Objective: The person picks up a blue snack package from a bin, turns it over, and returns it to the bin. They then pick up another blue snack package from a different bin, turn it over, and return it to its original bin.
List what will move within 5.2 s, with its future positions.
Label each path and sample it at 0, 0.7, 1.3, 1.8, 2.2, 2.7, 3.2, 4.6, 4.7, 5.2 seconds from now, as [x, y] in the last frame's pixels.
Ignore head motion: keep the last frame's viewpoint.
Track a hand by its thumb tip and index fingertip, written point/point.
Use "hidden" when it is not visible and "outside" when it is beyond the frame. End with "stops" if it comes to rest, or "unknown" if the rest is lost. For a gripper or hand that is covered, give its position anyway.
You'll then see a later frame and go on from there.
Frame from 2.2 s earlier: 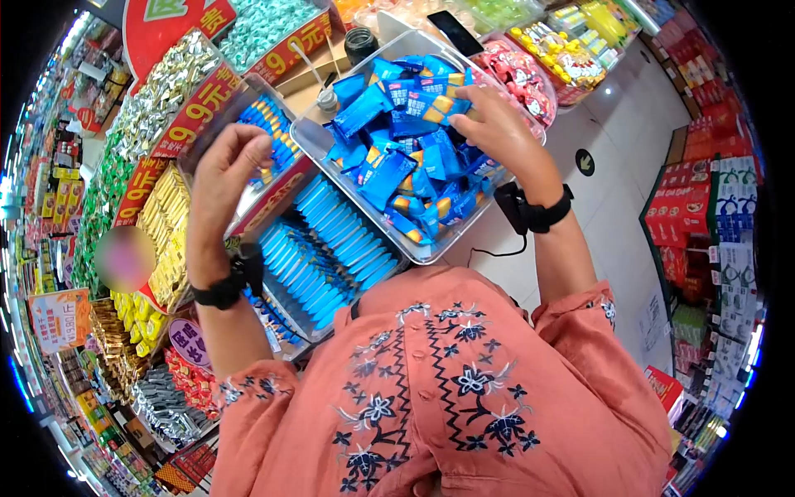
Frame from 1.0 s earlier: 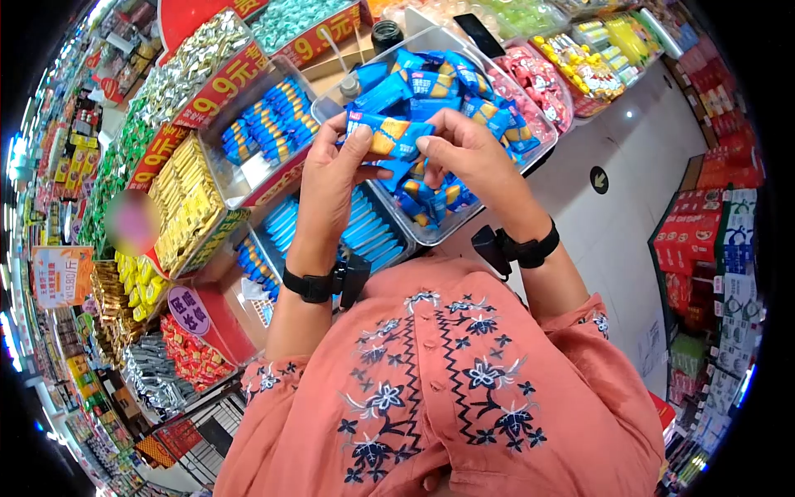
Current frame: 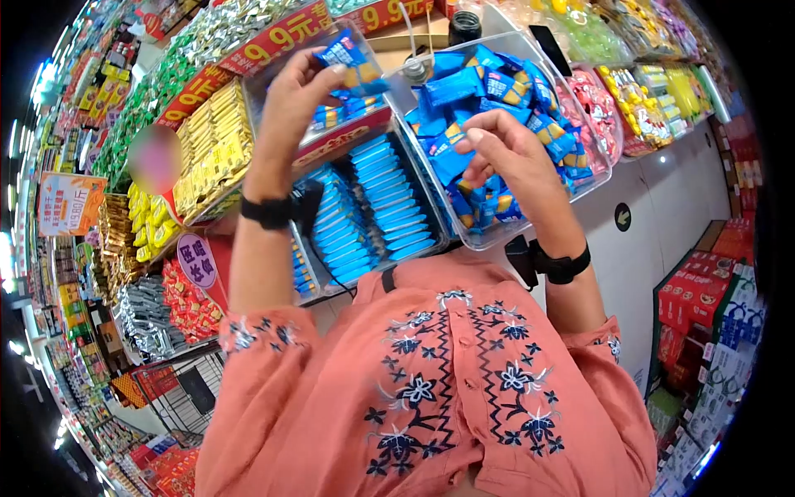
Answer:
blue snack package: hidden hidden hidden hidden hidden hidden hidden [404, 114] [401, 122] [379, 153]
left hand: [343, 67]/[343, 56] [320, 115]/[323, 110] [326, 117]/[328, 113] [331, 119]/[331, 111] [323, 107]/[320, 101] [325, 125]/[326, 116] [324, 129]/[320, 121] [382, 120]/[379, 99] [377, 123]/[383, 67] [366, 166]/[373, 142]
right hand: [474, 131]/[467, 133] [461, 127]/[454, 127] [456, 121]/[449, 123] [466, 129]/[458, 131] [473, 142]/[465, 146] [489, 147]/[479, 150] [478, 145]/[470, 148] [418, 139]/[409, 124] [419, 147]/[412, 135] [403, 166]/[409, 156]

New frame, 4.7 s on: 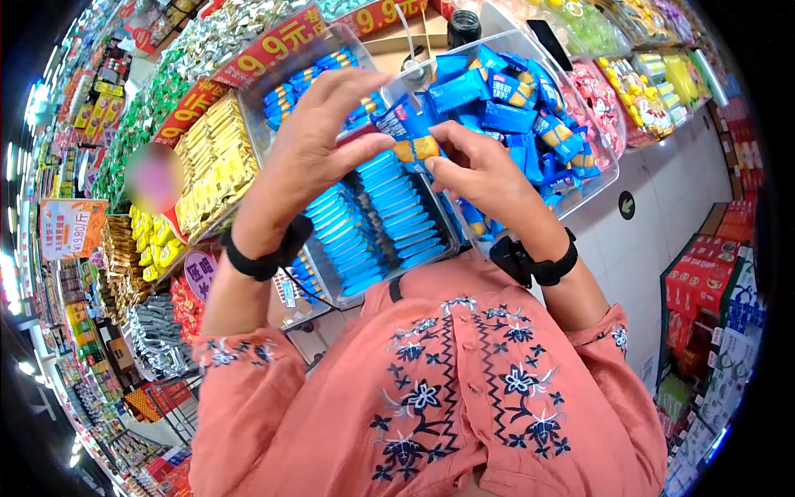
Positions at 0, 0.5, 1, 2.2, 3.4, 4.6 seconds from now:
blue snack package: [410, 137] [389, 170] [354, 126] hidden hidden hidden
blue snack package: hidden hidden hidden hidden [559, 94] [418, 141]
left hand: [386, 140]/[389, 81] [375, 183]/[381, 158] [351, 141]/[344, 119] [329, 118]/[329, 117] [415, 156]/[413, 157] [396, 157]/[424, 143]
right hand: [430, 162]/[422, 149] [415, 182]/[419, 170] [416, 163]/[420, 148] [451, 166]/[447, 155] [557, 106]/[560, 75] [448, 186]/[435, 153]

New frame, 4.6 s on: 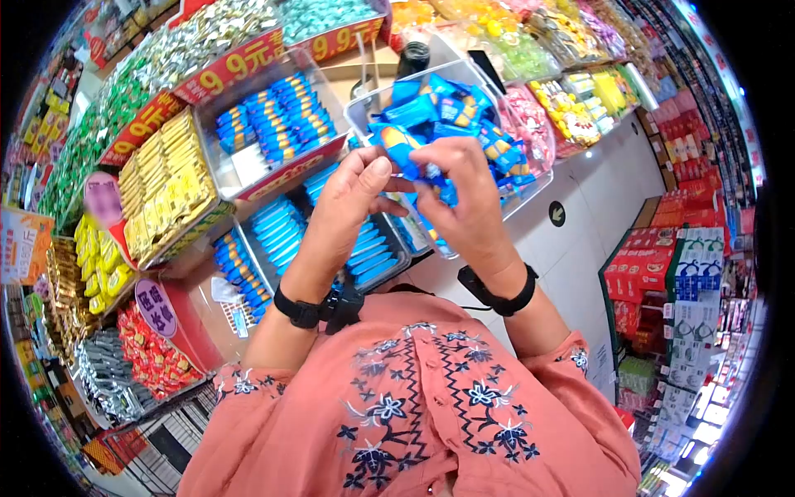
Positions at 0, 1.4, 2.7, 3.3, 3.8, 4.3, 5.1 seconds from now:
blue snack package: [399, 147] [238, 120] hidden hidden hidden hidden hidden
blue snack package: [457, 112] [457, 112] [457, 112] [457, 112] [423, 115] [372, 121] [312, 158]
left hand: [381, 160]/[399, 151] [235, 119]/[236, 112] [245, 136]/[244, 135] [313, 112]/[315, 117] [321, 181]/[326, 185] [325, 160]/[334, 155] [278, 167]/[285, 159]
right hand: [423, 185]/[420, 153] [388, 174]/[382, 155] [407, 180]/[399, 163] [459, 86]/[452, 68] [420, 115]/[409, 104] [388, 114]/[369, 123] [327, 148]/[316, 153]

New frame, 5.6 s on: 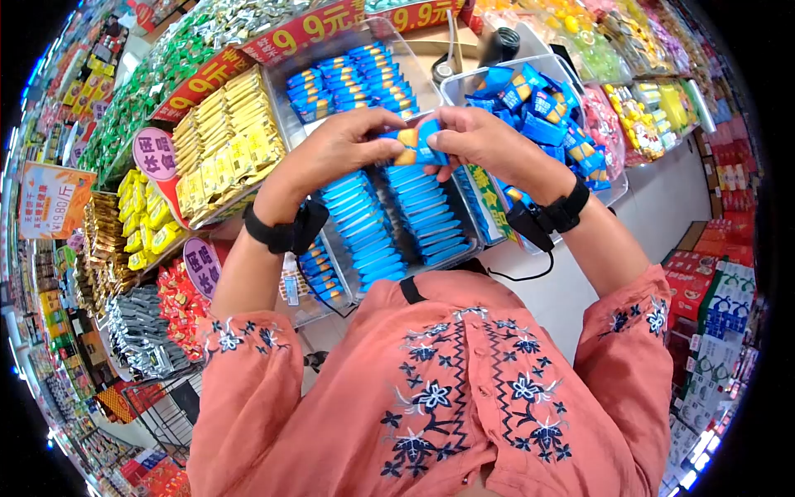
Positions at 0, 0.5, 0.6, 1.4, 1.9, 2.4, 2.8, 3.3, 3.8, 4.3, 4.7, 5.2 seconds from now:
blue snack package: [414, 143] [317, 90] [317, 93] hidden hidden hidden hidden hidden hidden hidden hidden hidden
blue snack package: hidden hidden hidden hidden hidden hidden [494, 82] [501, 86] [446, 139] [426, 143] [427, 155] [359, 100]
left hand: [399, 147]/[400, 129] [320, 97]/[308, 89] [310, 100]/[304, 97] [313, 109]/[314, 103] [320, 105]/[320, 105] [405, 49]/[405, 53] [412, 151]/[417, 153] [410, 130]/[423, 138] [408, 137]/[420, 130] [395, 151]/[401, 134] [408, 162]/[412, 152] [352, 109]/[341, 97]
right hand: [428, 138]/[415, 139] [441, 111]/[428, 109] [441, 117]/[426, 114] [449, 117]/[435, 115] [463, 126]/[447, 126] [546, 78]/[534, 73] [508, 75]/[500, 64] [538, 88]/[532, 79] [495, 145]/[493, 141] [467, 135]/[462, 113] [457, 145]/[448, 123] [472, 108]/[462, 96]

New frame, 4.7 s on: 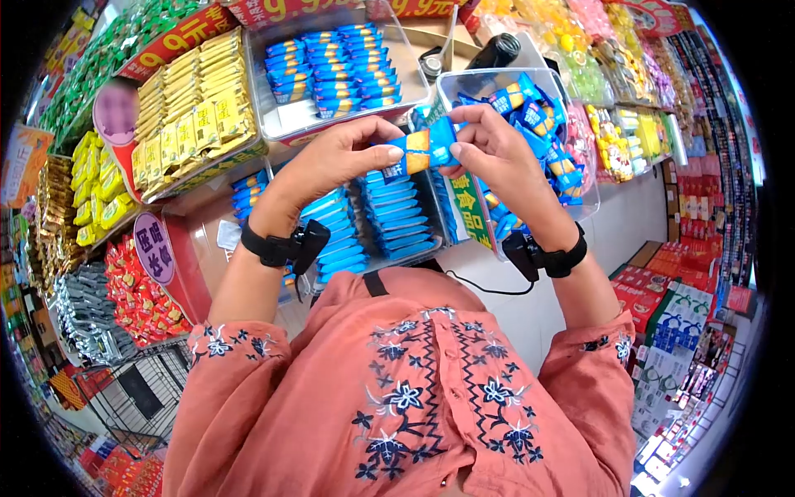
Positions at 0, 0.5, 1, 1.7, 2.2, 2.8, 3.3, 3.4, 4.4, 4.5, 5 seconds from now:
blue snack package: [421, 150] [346, 80] [344, 99] hidden hidden hidden hidden hidden hidden hidden hidden
blue snack package: hidden hidden hidden hidden hidden [540, 117] [537, 120] [540, 119] [454, 170] [452, 182] [446, 167]
left hand: [401, 155]/[404, 145] [338, 88]/[328, 73] [328, 98]/[333, 93] [338, 99]/[339, 102] [336, 106]/[336, 98] [395, 93]/[382, 96] [389, 181]/[382, 183] [389, 181]/[383, 183] [417, 126]/[423, 123] [419, 136]/[425, 139] [428, 142]/[428, 130]
right hand: [456, 146]/[448, 120] [479, 111]/[466, 95] [476, 93]/[462, 84] [476, 96]/[461, 92] [487, 116]/[472, 109] [555, 111]/[551, 98] [540, 118]/[543, 103] [547, 118]/[551, 106] [478, 144]/[464, 163] [457, 167]/[447, 172] [470, 140]/[450, 155]

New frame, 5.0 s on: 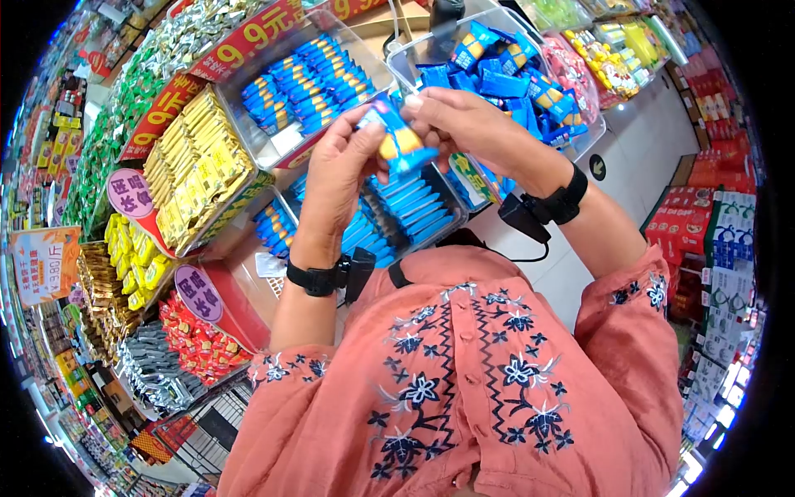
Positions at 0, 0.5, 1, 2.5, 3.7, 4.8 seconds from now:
blue snack package: [397, 138] [368, 119] [376, 113] [330, 117] hidden hidden
blue snack package: [503, 84] [503, 84] [503, 84] [503, 84] [503, 84] [469, 87]
left hand: [375, 122]/[381, 110] [346, 118]/[351, 116] [358, 118]/[347, 101] [314, 120]/[317, 121] [311, 54]/[315, 53] [421, 118]/[420, 95]
right hand: [410, 103]/[407, 125] [412, 112]/[413, 118] [419, 101]/[422, 106] [420, 54]/[412, 60] [540, 63]/[528, 53] [484, 93]/[483, 93]

